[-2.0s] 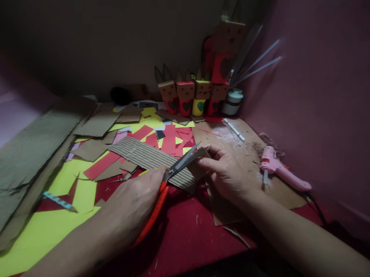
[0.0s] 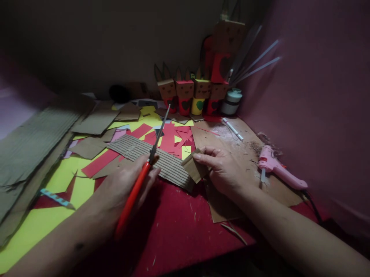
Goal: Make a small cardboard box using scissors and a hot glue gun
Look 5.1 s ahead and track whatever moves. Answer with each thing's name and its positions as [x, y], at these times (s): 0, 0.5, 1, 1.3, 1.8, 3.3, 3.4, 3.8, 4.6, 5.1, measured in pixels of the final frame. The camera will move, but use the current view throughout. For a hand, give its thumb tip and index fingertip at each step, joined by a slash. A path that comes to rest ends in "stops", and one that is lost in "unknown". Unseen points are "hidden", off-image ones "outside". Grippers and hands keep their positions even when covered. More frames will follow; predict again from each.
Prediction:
red and yellow handled scissors: hidden [161, 163] [160, 165] [160, 164] [148, 159] [151, 166] [151, 166] [149, 165] [148, 164] [143, 158]
small folded cardboard piece: [194, 167] [187, 175] [187, 174] [188, 174] [177, 186] [181, 175] [181, 176] [180, 175] [181, 177] [178, 171]
right hand: [191, 157]/[196, 158] [186, 164]/[191, 164] [186, 167]/[191, 167] [188, 162]/[193, 161] [183, 184]/[182, 172] [182, 176]/[182, 173] [182, 177]/[184, 172] [184, 177]/[188, 173] [186, 172]/[182, 168] [181, 182]/[174, 169]

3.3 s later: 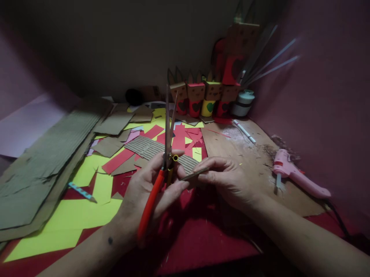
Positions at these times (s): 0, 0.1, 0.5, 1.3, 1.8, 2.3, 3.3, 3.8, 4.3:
red and yellow handled scissors: [167, 165] [167, 165] [165, 164] [164, 164] [158, 157] [160, 158] [161, 161] [169, 165] [169, 174]
small folded cardboard piece: [195, 175] [195, 176] [194, 175] [195, 177] [192, 171] [197, 176] [197, 180] [205, 170] [213, 160]
left hand: [190, 178]/[186, 160] [190, 180]/[186, 160] [190, 176]/[184, 156] [188, 174]/[183, 156] [187, 170]/[177, 149] [186, 173]/[175, 149] [185, 179]/[183, 163] [183, 180]/[186, 165] [163, 187]/[175, 173]
right hand: [196, 177]/[196, 173] [196, 177]/[198, 173] [198, 178]/[202, 173] [200, 173]/[196, 168] [195, 182]/[188, 169] [204, 184]/[191, 185] [194, 184]/[182, 177] [194, 176]/[194, 174] [203, 165]/[203, 161]

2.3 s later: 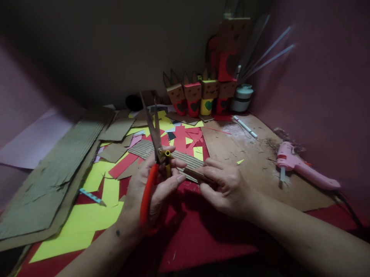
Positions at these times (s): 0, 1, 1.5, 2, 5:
red and yellow handled scissors: [160, 160] [160, 163] [169, 166] [170, 175] hidden
small folded cardboard piece: [197, 175] [197, 179] [204, 169] [211, 159] [208, 162]
left hand: [186, 173]/[174, 151] [185, 179]/[182, 163] [184, 180]/[185, 165] [166, 188]/[177, 174] unknown
right hand: [205, 182]/[192, 184] [194, 183]/[182, 177] [194, 175]/[193, 173] [202, 164]/[201, 160] [199, 164]/[198, 165]

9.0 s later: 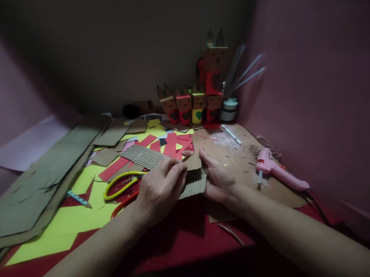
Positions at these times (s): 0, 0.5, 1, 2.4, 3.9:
small folded cardboard piece: [193, 175] [192, 165] [187, 162] [193, 175] [184, 177]
left hand: [183, 171]/[186, 168] [170, 164]/[170, 154] [181, 171]/[177, 162] [181, 170]/[191, 164] [183, 166]/[183, 166]
right hand: [197, 149]/[183, 152] [192, 154]/[175, 166] [195, 147]/[181, 155] [193, 167]/[181, 156] [182, 166]/[175, 168]

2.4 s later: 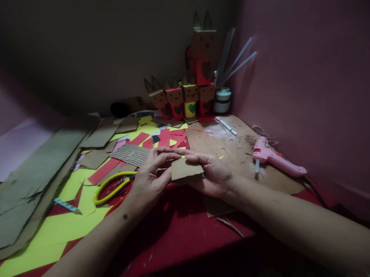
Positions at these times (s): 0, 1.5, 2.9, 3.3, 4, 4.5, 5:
small folded cardboard piece: [187, 170] [178, 173] [169, 165] [169, 165] [169, 161] [175, 159] [167, 154]
left hand: [174, 166]/[184, 159] [175, 162]/[176, 162] [171, 158]/[172, 161] [171, 156]/[175, 150] [168, 154]/[169, 148] [169, 164]/[171, 145] [163, 150]/[171, 153]
right hand: [186, 162]/[172, 152] [173, 162]/[167, 164] [180, 165]/[174, 156] [177, 171]/[168, 153] [178, 167]/[181, 149] [179, 163]/[185, 155] [176, 167]/[186, 162]

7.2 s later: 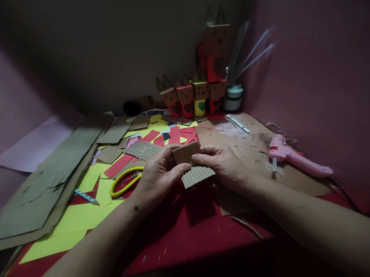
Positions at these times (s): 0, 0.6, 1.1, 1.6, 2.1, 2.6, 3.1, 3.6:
small folded cardboard piece: [193, 164] [195, 173] [196, 176] [195, 180] [198, 182] [193, 178] [190, 166] [189, 162]
left hand: [191, 163]/[188, 152] [193, 169]/[192, 154] [192, 164]/[192, 158] [186, 159]/[189, 168] [188, 163]/[192, 169] [184, 158]/[186, 166] [188, 159]/[186, 166] [190, 160]/[189, 158]
right hand: [189, 158]/[188, 157] [192, 152]/[194, 156] [192, 158]/[192, 159] [189, 160]/[189, 161] [190, 162]/[190, 167] [192, 157]/[192, 160] [192, 158]/[191, 162] [194, 165]/[186, 154]

